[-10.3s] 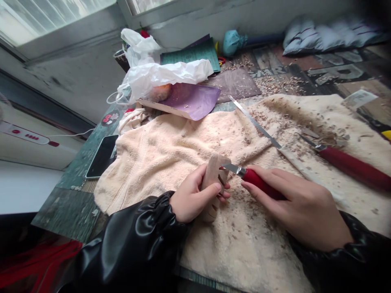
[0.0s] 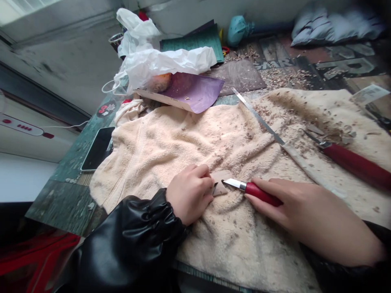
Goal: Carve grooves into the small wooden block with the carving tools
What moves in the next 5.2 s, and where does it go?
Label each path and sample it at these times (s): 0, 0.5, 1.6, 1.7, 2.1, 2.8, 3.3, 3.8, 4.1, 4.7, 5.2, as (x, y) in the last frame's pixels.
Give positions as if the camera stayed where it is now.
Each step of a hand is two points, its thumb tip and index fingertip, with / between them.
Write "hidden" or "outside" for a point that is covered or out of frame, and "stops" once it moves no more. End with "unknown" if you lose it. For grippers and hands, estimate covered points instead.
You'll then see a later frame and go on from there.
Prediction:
small carved wooden block: (216, 184) (217, 183) (216, 184) (217, 183) (213, 173) (209, 173) (211, 173) (210, 167) stops
red-handled carving knife: (255, 191) (255, 190) (255, 186) (259, 185) (277, 170) (250, 187) (250, 178) (252, 179) (251, 180) (253, 178) (258, 174)
left hand: (207, 195)/(209, 195) (209, 194)/(209, 193) (208, 195)/(208, 194) (209, 193)/(210, 191) (209, 185)/(211, 167) (230, 188)/(223, 171) (219, 187)/(216, 155) (216, 184)/(214, 146) (216, 181)/(212, 145) (219, 181)/(212, 148) (219, 182)/(215, 153)
right hand: (249, 194)/(257, 197) (249, 194)/(260, 199) (250, 190)/(256, 192) (250, 189)/(255, 190) (263, 173)/(263, 168) (244, 192)/(241, 181) (249, 188)/(243, 167) (249, 185)/(249, 169) (246, 186)/(243, 170) (247, 186)/(245, 169) (250, 184)/(249, 165)

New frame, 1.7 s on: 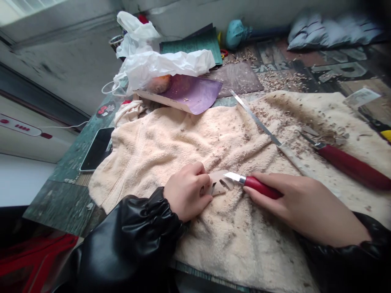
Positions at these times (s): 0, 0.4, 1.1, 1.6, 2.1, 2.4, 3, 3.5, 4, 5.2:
small carved wooden block: (216, 183) (211, 173) (207, 173) (209, 173) (209, 167) stops
red-handled carving knife: (256, 185) (273, 170) (247, 186) (247, 178) (249, 178) (248, 180) (250, 178) (255, 174) (258, 171) (251, 180)
left hand: (207, 193)/(208, 191) (208, 184)/(210, 167) (228, 188)/(221, 171) (217, 186)/(214, 156) (214, 183)/(212, 146) (214, 181)/(210, 146) (217, 181)/(210, 148) (217, 181)/(214, 153) (217, 182)/(214, 154) (213, 179)/(213, 148)
right hand: (248, 189)/(252, 189) (260, 173)/(260, 168) (241, 191)/(238, 181) (246, 187)/(240, 167) (247, 185)/(246, 169) (244, 185)/(240, 170) (244, 185)/(242, 168) (247, 183)/(246, 165) (250, 180)/(249, 161) (246, 188)/(245, 171)

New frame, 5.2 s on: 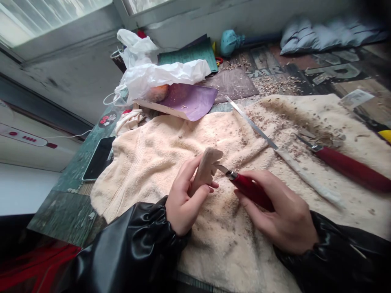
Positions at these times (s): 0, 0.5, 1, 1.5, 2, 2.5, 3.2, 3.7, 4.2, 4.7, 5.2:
small carved wooden block: (205, 173) (210, 184) (216, 194) (209, 193) (207, 198) (206, 192) (203, 183) (208, 178) (214, 174) (212, 175) (213, 178)
red-handled carving knife: (247, 186) (265, 179) (261, 183) (256, 199) (251, 207) (247, 203) (249, 204) (272, 177) (321, 192) (277, 166) (267, 170)
left hand: (210, 187)/(209, 155) (203, 177)/(211, 168) (209, 180)/(215, 176) (201, 175)/(207, 170) (205, 177)/(212, 172) (207, 173)/(217, 174) (225, 196)/(219, 165) (210, 188)/(211, 165) (209, 183)/(215, 171) (210, 183)/(215, 173) (213, 184)/(218, 179)
right hand: (244, 194)/(242, 178) (256, 188)/(256, 167) (251, 192)/(250, 172) (241, 206)/(236, 197) (239, 216)/(231, 214) (236, 211)/(231, 210) (239, 211)/(240, 196) (265, 188)/(263, 165) (313, 167)/(323, 180) (280, 140)/(273, 174) (255, 152)/(260, 181)

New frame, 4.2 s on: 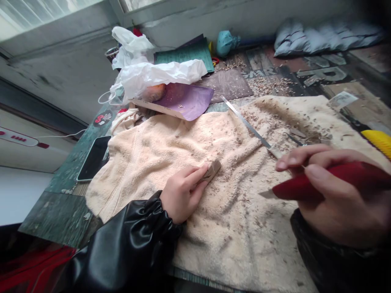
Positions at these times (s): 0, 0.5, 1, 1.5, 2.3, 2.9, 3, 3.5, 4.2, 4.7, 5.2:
red-handled carving knife: (309, 187) (268, 163) (259, 167) (252, 170) (262, 178) (272, 170) (270, 168) (273, 169) (283, 173) (274, 172) (271, 170)
left hand: (206, 181)/(212, 169) (206, 181)/(211, 172) (210, 182)/(215, 177) (210, 181)/(213, 176) (212, 181)/(211, 178) (212, 182)/(211, 178) (212, 182)/(212, 179) (212, 182)/(211, 179) (211, 181)/(209, 177) (212, 183)/(213, 181) (212, 182)/(211, 180)
right hand: (302, 164)/(311, 176) (270, 139)/(264, 170) (248, 150)/(252, 178) (246, 153)/(249, 180) (270, 165)/(254, 184) (266, 152)/(269, 181) (263, 150)/(268, 179) (272, 153)/(267, 178) (280, 157)/(276, 186) (266, 157)/(267, 182) (272, 157)/(263, 178)

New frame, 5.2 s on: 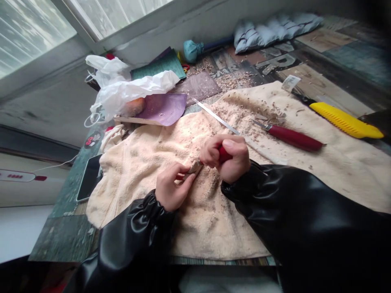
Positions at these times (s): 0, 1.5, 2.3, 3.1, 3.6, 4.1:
red-handled carving knife: (222, 153) (227, 147) (222, 146) (227, 148) (225, 150) (225, 146)
right hand: (221, 142)/(219, 160) (217, 135)/(228, 157) (213, 137)/(221, 158) (219, 135)/(224, 158) (218, 138)/(226, 161) (217, 135)/(220, 157)

